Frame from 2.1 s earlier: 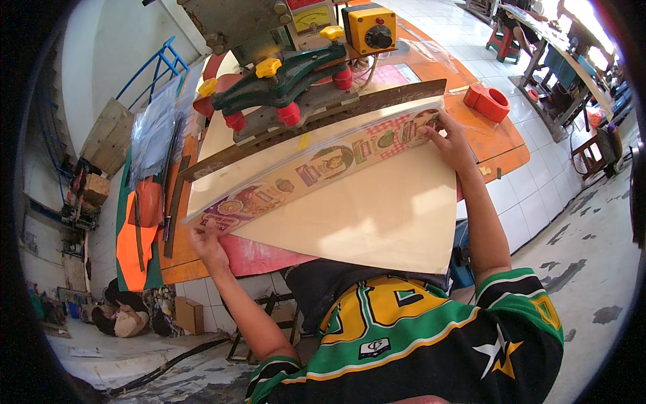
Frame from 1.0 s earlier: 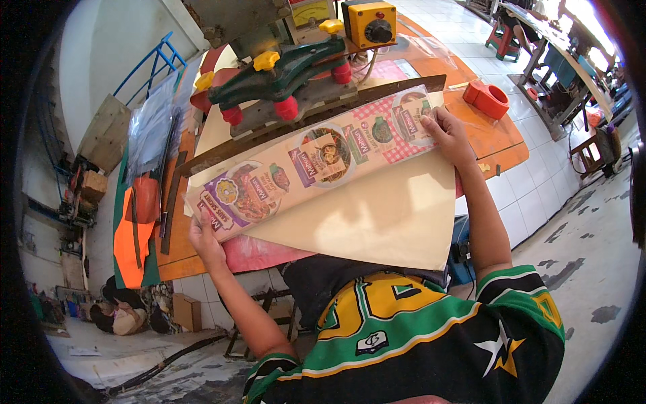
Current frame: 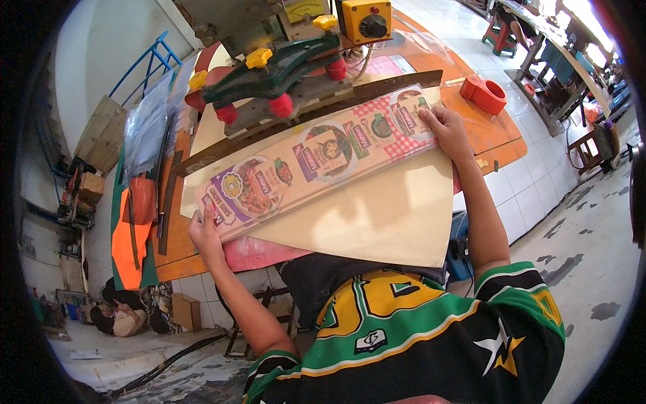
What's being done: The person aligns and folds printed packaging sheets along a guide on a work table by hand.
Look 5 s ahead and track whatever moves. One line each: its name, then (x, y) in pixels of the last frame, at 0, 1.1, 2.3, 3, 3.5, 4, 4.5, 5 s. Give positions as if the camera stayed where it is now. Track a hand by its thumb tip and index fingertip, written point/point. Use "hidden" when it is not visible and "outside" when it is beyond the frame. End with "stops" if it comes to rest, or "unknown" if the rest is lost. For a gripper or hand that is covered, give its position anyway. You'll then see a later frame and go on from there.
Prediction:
stack of long printed packaging sheets in clear plastic: (315, 159) (317, 157) (315, 154) (315, 157) (253, 168) (144, 143) (128, 141) (131, 140)
left hand: (206, 204)/(212, 205) (209, 206)/(212, 203) (207, 211)/(207, 206) (206, 210)/(207, 208) (112, 190)/(115, 183) unknown
right hand: (424, 112)/(429, 126) (425, 110)/(431, 125) (430, 108)/(435, 122) (427, 110)/(432, 124) (416, 123)/(427, 136) stops

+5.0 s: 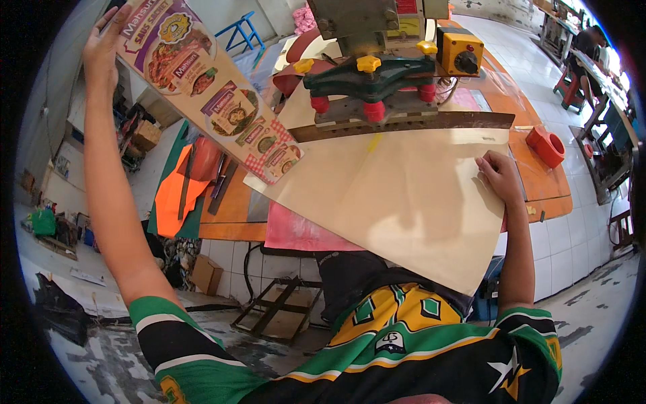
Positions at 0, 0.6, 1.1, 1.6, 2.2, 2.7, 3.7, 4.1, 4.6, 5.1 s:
stack of long printed packaging sheets in clear plastic: (218, 100) (216, 98) (216, 97) (221, 95) (218, 158) (324, 162) (380, 175) (393, 159) (398, 172) (394, 173)
left hand: (127, 11)/(122, 10) (146, 58)/(153, 48) (161, 73)/(164, 63) (187, 85)/(184, 82) (171, 161)/(181, 150) (278, 177)/(289, 161) (264, 207)/(264, 198) (273, 188)/(265, 179) (258, 195)/(265, 186) (250, 196)/(265, 188)
right hand: (480, 159)/(487, 171) (480, 161)/(487, 172) (479, 162)/(486, 172) (481, 161)/(489, 172) (479, 160)/(486, 173) (492, 166)/(479, 173) (500, 147)/(495, 147) (516, 143)/(512, 138) (499, 163)/(495, 152) (499, 164)/(493, 151)

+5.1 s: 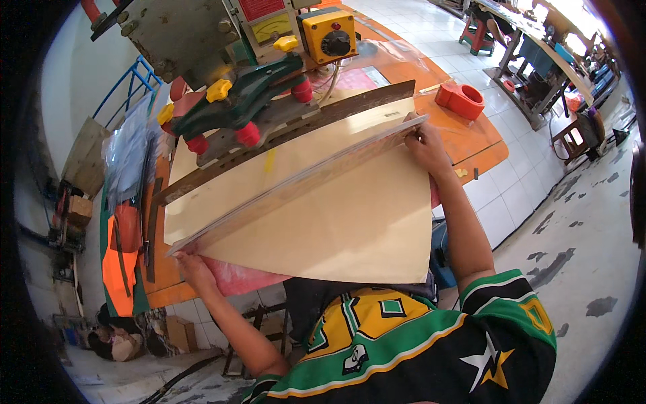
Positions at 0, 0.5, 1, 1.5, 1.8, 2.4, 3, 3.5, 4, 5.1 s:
left hand: (174, 254)/(186, 239) (171, 262)/(185, 243) (168, 266)/(184, 246) (169, 263)/(184, 242) (169, 251)/(184, 245) (165, 258)/(176, 238) (165, 255)/(181, 245) (163, 258)/(174, 241) (165, 256)/(175, 243) (170, 252)/(180, 238)
right hand: (412, 136)/(402, 125) (409, 130)/(400, 118) (402, 122)/(403, 118) (400, 119)/(412, 124) (413, 99)/(413, 113) stops

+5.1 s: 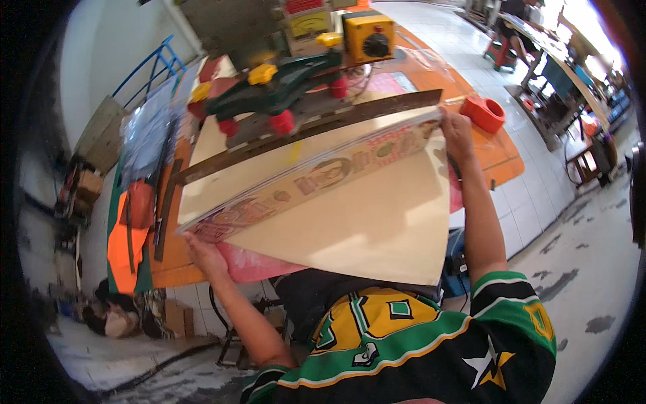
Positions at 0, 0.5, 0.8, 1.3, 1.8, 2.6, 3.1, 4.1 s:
left hand: (183, 233)/(194, 221) (191, 229)/(201, 217) (188, 230)/(202, 219) (186, 230)/(200, 219) (188, 230)/(198, 218) (181, 234)/(201, 237) (180, 235)/(198, 224) (179, 238)/(191, 220)

